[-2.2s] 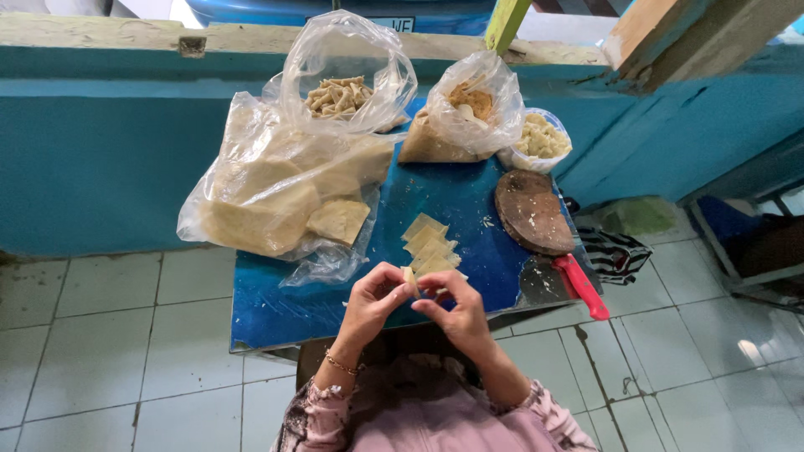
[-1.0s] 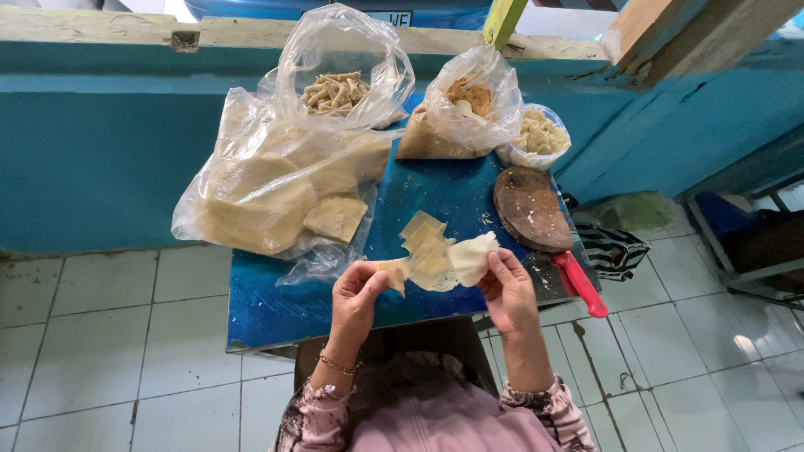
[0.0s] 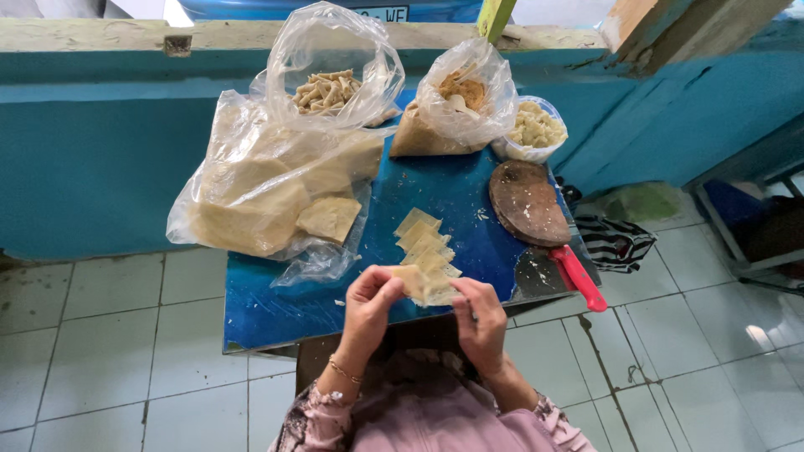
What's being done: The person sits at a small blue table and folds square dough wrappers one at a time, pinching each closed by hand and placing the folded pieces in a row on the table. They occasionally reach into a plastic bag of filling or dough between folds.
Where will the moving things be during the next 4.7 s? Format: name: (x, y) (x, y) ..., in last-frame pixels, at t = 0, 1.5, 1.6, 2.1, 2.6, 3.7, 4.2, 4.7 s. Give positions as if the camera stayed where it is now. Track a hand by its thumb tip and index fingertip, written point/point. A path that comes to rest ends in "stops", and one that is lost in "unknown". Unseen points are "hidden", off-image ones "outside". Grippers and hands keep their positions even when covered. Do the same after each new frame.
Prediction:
yellowish square dough wrapper: (410, 280) (440, 296) stops
left hand: (397, 282)/(400, 281) (429, 312)/(423, 309) (429, 314)/(423, 310) (426, 318)/(422, 314) (424, 317)/(419, 315) (430, 318)/(432, 297) (433, 318)/(435, 303) (435, 320)/(434, 305)
right hand: (455, 294)/(455, 280) (517, 159)/(524, 149) (520, 159)/(526, 152) (519, 160)/(522, 152) (509, 160)/(516, 147) (471, 283)/(428, 282) (466, 258)/(425, 257) (466, 238)/(420, 243)

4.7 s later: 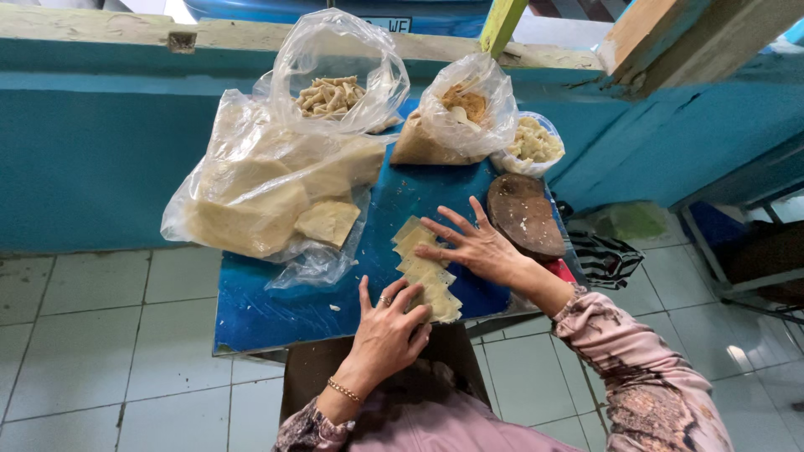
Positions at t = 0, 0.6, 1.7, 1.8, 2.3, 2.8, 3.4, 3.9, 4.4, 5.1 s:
left hand: (428, 329)/(427, 313) (422, 324)/(421, 309) (394, 273)/(404, 253) (396, 273)/(405, 255) (396, 273)/(406, 256) (399, 272)/(407, 257) (402, 273)/(410, 258) (407, 272)/(406, 259) (408, 271)/(406, 255) (413, 296)/(414, 285)
right hand: (461, 248)/(415, 251) (456, 244)/(411, 249) (458, 236)/(404, 243) (455, 232)/(404, 239) (447, 207)/(409, 197) (456, 232)/(424, 223) (446, 217)/(416, 205) (450, 227)/(426, 213) (486, 254)/(464, 236) (447, 319)/(447, 310)

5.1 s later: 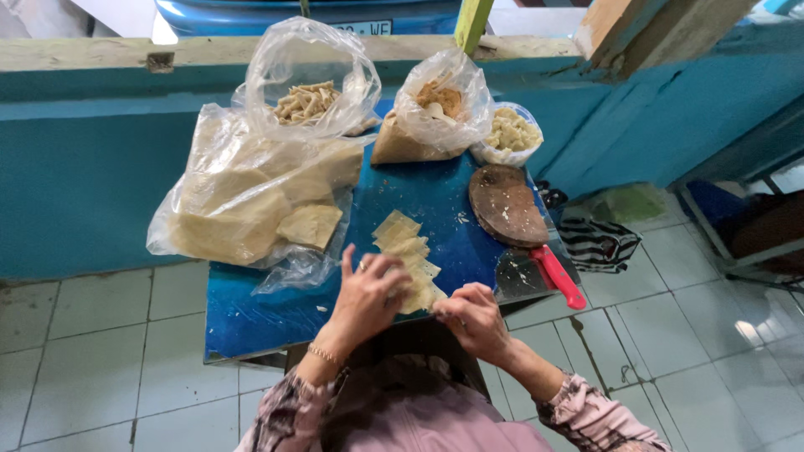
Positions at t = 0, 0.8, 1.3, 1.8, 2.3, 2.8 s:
left hand: (405, 294)/(405, 282) (407, 324)/(407, 315) (416, 324)/(415, 303) (416, 326)/(416, 307) (418, 325)/(415, 310) (415, 310)/(415, 308)
right hand: (441, 313)/(439, 305) (442, 309)/(439, 296) (428, 332)/(413, 287) (447, 314)/(438, 270) (468, 280)/(465, 255) (479, 123)/(496, 92)

